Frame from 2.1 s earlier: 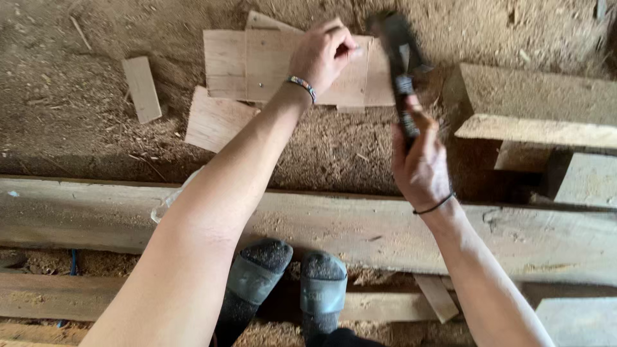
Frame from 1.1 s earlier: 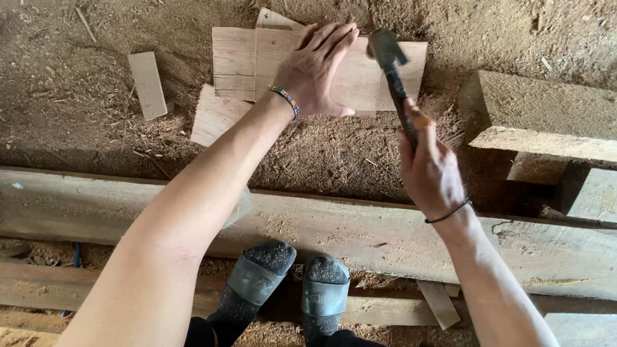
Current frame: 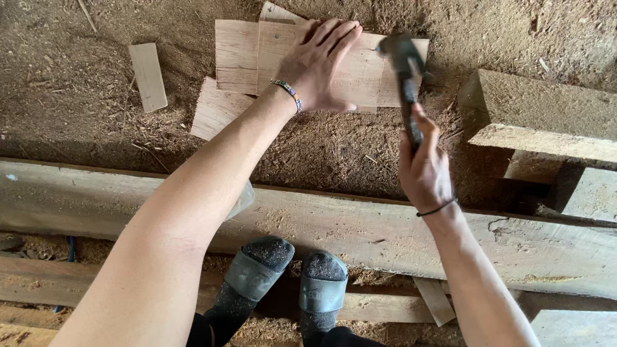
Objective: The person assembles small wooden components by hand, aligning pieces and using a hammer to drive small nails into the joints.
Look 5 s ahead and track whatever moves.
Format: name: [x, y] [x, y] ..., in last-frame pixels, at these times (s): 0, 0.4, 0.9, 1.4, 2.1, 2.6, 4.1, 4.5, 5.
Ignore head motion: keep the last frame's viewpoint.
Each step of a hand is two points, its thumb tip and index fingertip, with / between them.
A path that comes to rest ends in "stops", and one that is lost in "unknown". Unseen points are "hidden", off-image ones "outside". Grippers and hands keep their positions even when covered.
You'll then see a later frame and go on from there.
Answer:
black claw hammer: [408, 92] [414, 82] [412, 96] [409, 102] [415, 103] [410, 99] [415, 97] [418, 104] [401, 101]
right hand: [411, 134]/[427, 113] [420, 124]/[432, 102] [424, 125]/[432, 100] [417, 132]/[428, 112] [422, 136]/[435, 126] [415, 134]/[431, 120] [424, 108]/[426, 93] [426, 118]/[422, 111] [402, 121]/[410, 105]

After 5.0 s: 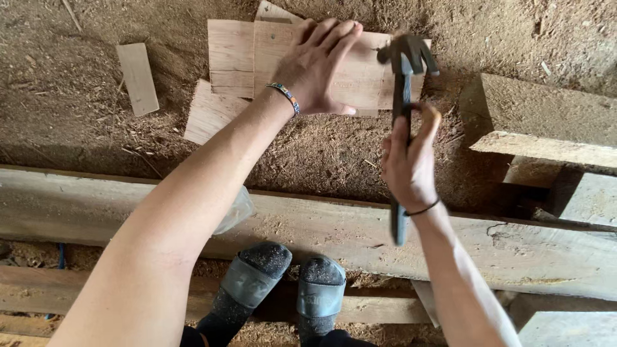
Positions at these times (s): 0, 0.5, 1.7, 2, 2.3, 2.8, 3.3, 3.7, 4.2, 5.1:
black claw hammer: [402, 101] [416, 99] [425, 109] [428, 101] [416, 84] [374, 14] outside [357, 3] outside outside
joined wooden board assembly: [318, 66] [312, 74] [310, 52] [258, 29] [275, 30] [264, 30] [270, 27] stops
left hand: [351, 114]/[352, 28] [346, 122]/[352, 36] [336, 96]/outside [295, 82]/outside [314, 64]/outside [310, 59]/outside [320, 61]/outside [319, 52]/outside stops
right hand: [403, 122]/[412, 106] [418, 121]/[426, 103] [428, 129]/[435, 111] [432, 124]/[438, 105] [421, 106]/[428, 88] [383, 23]/[384, 3] [378, 8]/outside [372, 23]/[371, 6] [371, 6]/outside outside

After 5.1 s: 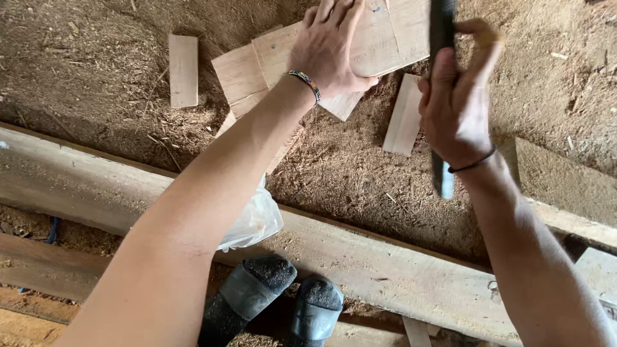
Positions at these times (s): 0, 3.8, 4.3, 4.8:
black claw hammer: [443, 40] [459, 58] [460, 47] [474, 40]
right hand: [453, 53]/[455, 38] [471, 42]/[452, 45] [455, 62]/[446, 65] [464, 23]/[458, 43]

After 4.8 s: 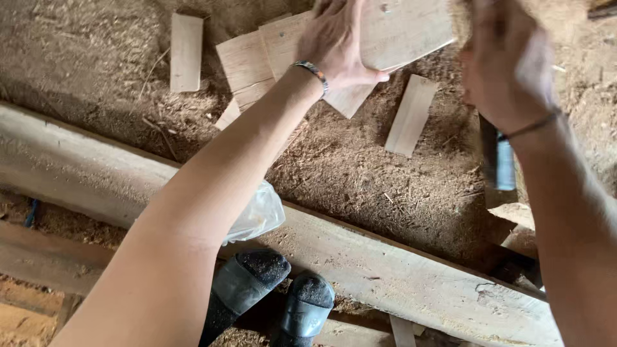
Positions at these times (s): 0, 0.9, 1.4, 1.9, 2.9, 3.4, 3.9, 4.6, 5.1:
black claw hammer: [487, 34] [514, 85] [486, 183] [463, 221] [390, 194] [384, 204] [383, 203] [404, 206] [543, 262]
joined wooden board assembly: hidden [329, 40] [338, 98] [351, 210] [326, 302] outside outside outside [336, 302]
right hand: [479, 14]/[469, 37] [514, 103]/[478, 103] [485, 199]/[464, 190] [471, 239]/[443, 229] [397, 211]/[389, 211] [388, 221]/[386, 211] [387, 221]/[383, 214] [403, 224]/[404, 208] [511, 287]/[569, 276]

